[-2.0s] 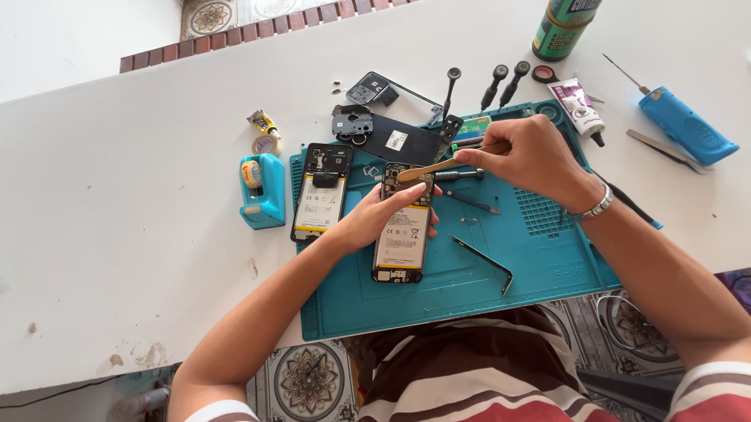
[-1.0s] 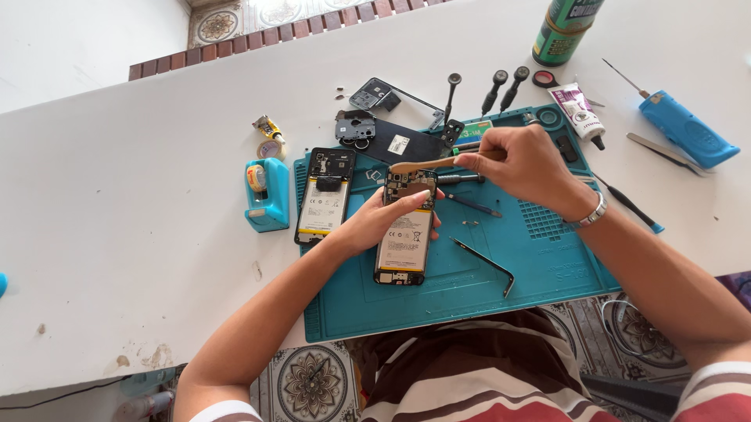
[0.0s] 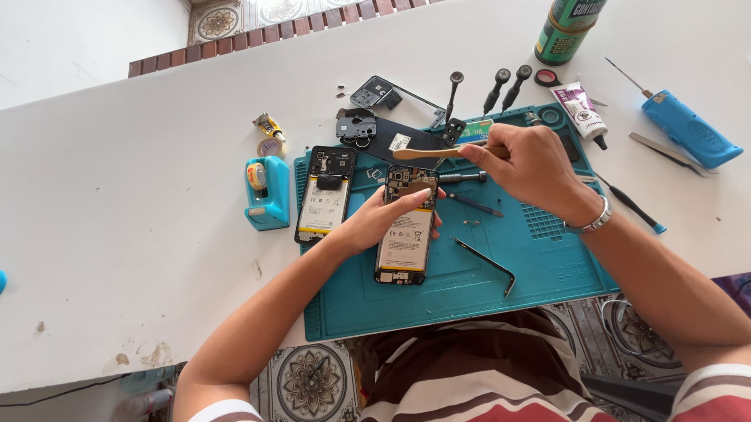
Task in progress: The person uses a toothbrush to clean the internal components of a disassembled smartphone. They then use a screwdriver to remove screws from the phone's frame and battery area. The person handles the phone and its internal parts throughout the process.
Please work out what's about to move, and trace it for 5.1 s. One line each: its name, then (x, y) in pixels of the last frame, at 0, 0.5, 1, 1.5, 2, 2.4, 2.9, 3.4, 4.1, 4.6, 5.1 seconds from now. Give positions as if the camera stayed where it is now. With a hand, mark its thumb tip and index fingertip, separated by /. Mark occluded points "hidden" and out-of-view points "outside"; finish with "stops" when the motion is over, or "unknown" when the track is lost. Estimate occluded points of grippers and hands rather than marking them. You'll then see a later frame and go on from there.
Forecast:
wooden toothbrush: (451, 152) (439, 195) (442, 172) (443, 167) (445, 166) (441, 179) (441, 180) (441, 177) (446, 163) (444, 180) (443, 176)
right hand: (463, 153)/(498, 168) (443, 194)/(463, 199) (450, 171)/(463, 176) (452, 167)/(462, 169) (452, 166)/(463, 176) (445, 177)/(463, 184) (446, 180)/(464, 187) (445, 174)/(463, 183) (452, 163)/(464, 174) (449, 179)/(464, 186) (448, 177)/(465, 184)

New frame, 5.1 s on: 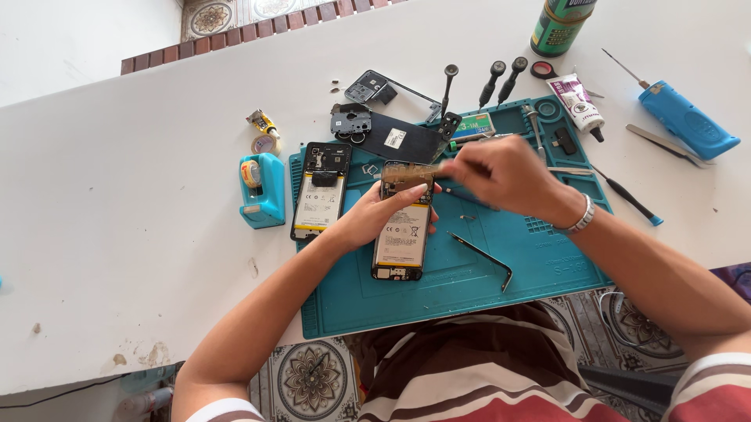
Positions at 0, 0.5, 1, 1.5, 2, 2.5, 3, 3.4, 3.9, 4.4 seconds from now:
wooden toothbrush: (440, 171) (438, 178) (437, 185) (434, 186) (435, 179) (439, 181) (436, 185) (435, 187) (433, 194) (434, 196)
left hand: (419, 189)/(437, 192) (420, 189)/(436, 191) (419, 189)/(436, 193) (418, 190)/(435, 196) (419, 189)/(436, 190) (377, 158)/(439, 186) (368, 156)/(430, 154) (369, 158)/(432, 165) stops
right hand: (445, 172)/(461, 178) (442, 178)/(459, 182) (441, 184)/(461, 191) (437, 187)/(459, 194) (441, 180)/(456, 188) (443, 180)/(464, 190) (440, 184)/(459, 191) (443, 189)/(464, 195) (442, 197)/(466, 202) (441, 196)/(465, 202)

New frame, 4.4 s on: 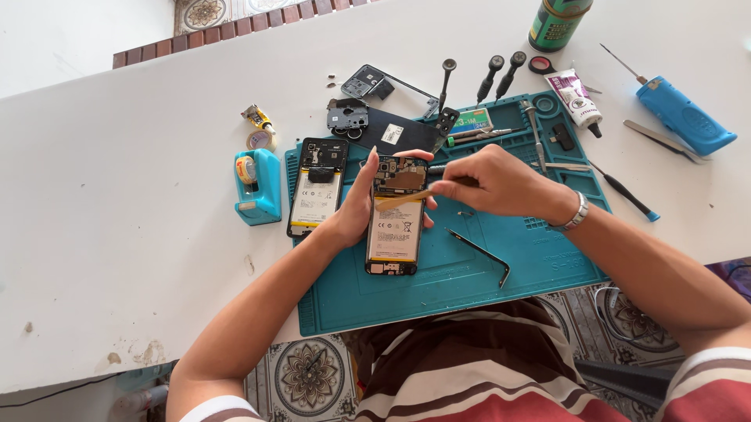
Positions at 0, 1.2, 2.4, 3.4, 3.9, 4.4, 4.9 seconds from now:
wooden toothbrush: (431, 192) (441, 162) (439, 163) (455, 137) (447, 157) (447, 168) (448, 174)
right hand: (438, 192)/(463, 198) (447, 162)/(474, 176) (444, 163)/(464, 172) (463, 137)/(472, 148) (457, 160)/(471, 165) (455, 173)/(474, 174) (456, 179)/(480, 181)

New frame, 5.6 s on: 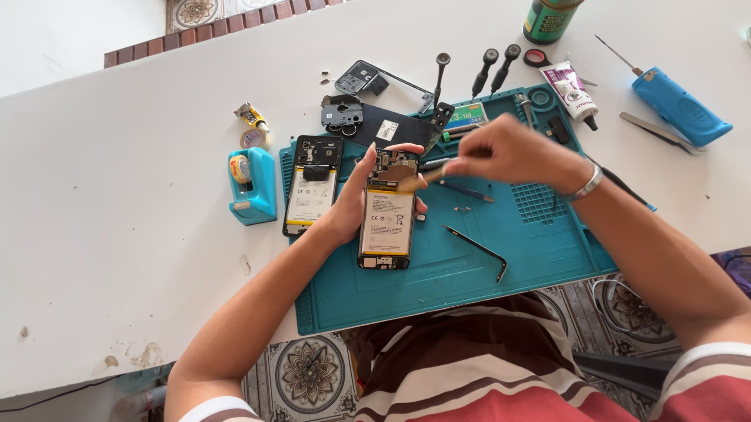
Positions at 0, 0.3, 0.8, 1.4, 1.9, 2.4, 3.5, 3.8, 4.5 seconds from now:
opened smartphone with exposed circuit board and battery: (388, 210) (389, 210) (390, 210) (389, 207) (379, 194) (364, 183) (371, 186) (370, 186) (359, 274)
wooden toothbrush: (444, 171) (442, 183) (444, 178) (448, 173) (443, 190) (443, 202) (437, 209) (438, 208) (448, 177)
left hand: (368, 148)/(420, 150) (370, 149)/(421, 150) (371, 148)/(422, 150) (368, 152)/(412, 142) (330, 145)/(389, 123) (296, 142)/(365, 113) (345, 150)/(391, 137) (344, 149)/(390, 139) (403, 270)/(407, 243)
right hand: (450, 174)/(477, 177) (453, 185)/(473, 186) (453, 182)/(482, 183) (455, 176)/(486, 178) (450, 192)/(479, 191) (450, 204)/(474, 197) (444, 215)/(473, 197) (446, 212)/(473, 195) (455, 180)/(487, 174)

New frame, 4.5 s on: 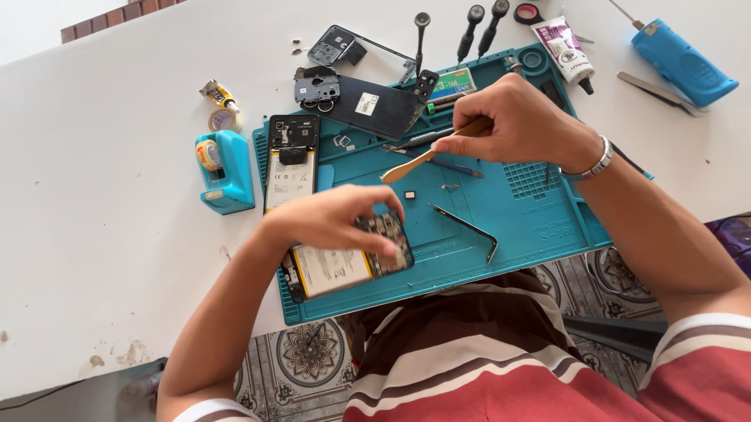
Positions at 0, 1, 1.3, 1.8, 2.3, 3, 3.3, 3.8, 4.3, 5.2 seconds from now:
opened smartphone with exposed circuit board and battery: (347, 258) (362, 251) stops
wooden toothbrush: (434, 152) (439, 112) (449, 116) (460, 111) stops
black phone frame with screen and battery: (291, 168) (294, 170) (273, 144) (274, 152) (307, 150) (331, 147) (332, 162) (363, 154) (326, 138) (331, 132)
blue tweezers with metal tips: (451, 166) (451, 166) (451, 166) (431, 160) (420, 169) (423, 148) (426, 143) (412, 147) (444, 149) (447, 179)
left hand: (393, 251)/(396, 222) (329, 152)/(253, 137) (307, 123)/(255, 99) (221, 111)/(281, 100) (271, 110)/(295, 103) (318, 118)/(320, 114) (310, 134)/(327, 130) (392, 156)/(374, 133) (329, 111)/(341, 117) (349, 164)/(367, 111)
right hand: (444, 154)/(477, 145) (449, 122)/(457, 114) (458, 129)/(470, 121) (434, 185)/(442, 154) (423, 178)/(432, 168) (424, 158)/(422, 142) (423, 157)/(416, 149) (420, 157)/(413, 152) (437, 128)/(459, 142) (431, 152)/(436, 136)

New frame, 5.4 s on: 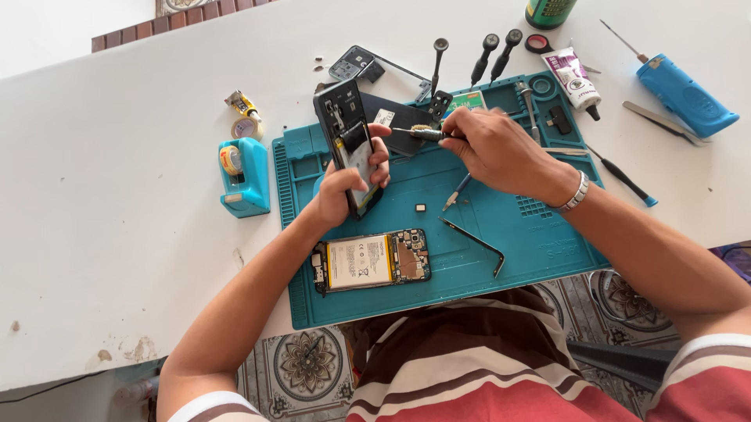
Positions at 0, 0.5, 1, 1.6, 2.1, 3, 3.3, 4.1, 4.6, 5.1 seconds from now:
black phone frame with screen and battery: (350, 147) (336, 141) (280, 131) (316, 137) (321, 131) (344, 160) (338, 155) stops
black and silver precision screwdriver: (431, 134) (427, 168) (429, 181) (435, 191) (437, 200) (428, 184) (421, 189) (432, 184) stops
left hand: (356, 187)/(386, 135) (351, 180)/(360, 122) (304, 161)/(305, 105) (323, 168)/(347, 116) (326, 160)/(354, 110) (347, 190)/(374, 125) (342, 176)/(367, 126) (346, 169)/(369, 124) stops
right hand: (439, 144)/(448, 132) (425, 182)/(432, 168) (427, 191)/(437, 183) (425, 208)/(440, 195) (427, 212)/(443, 203) (424, 201)/(429, 179) (422, 202)/(425, 187) (420, 190)/(438, 191) (430, 203)/(424, 185) (430, 203)/(422, 185)

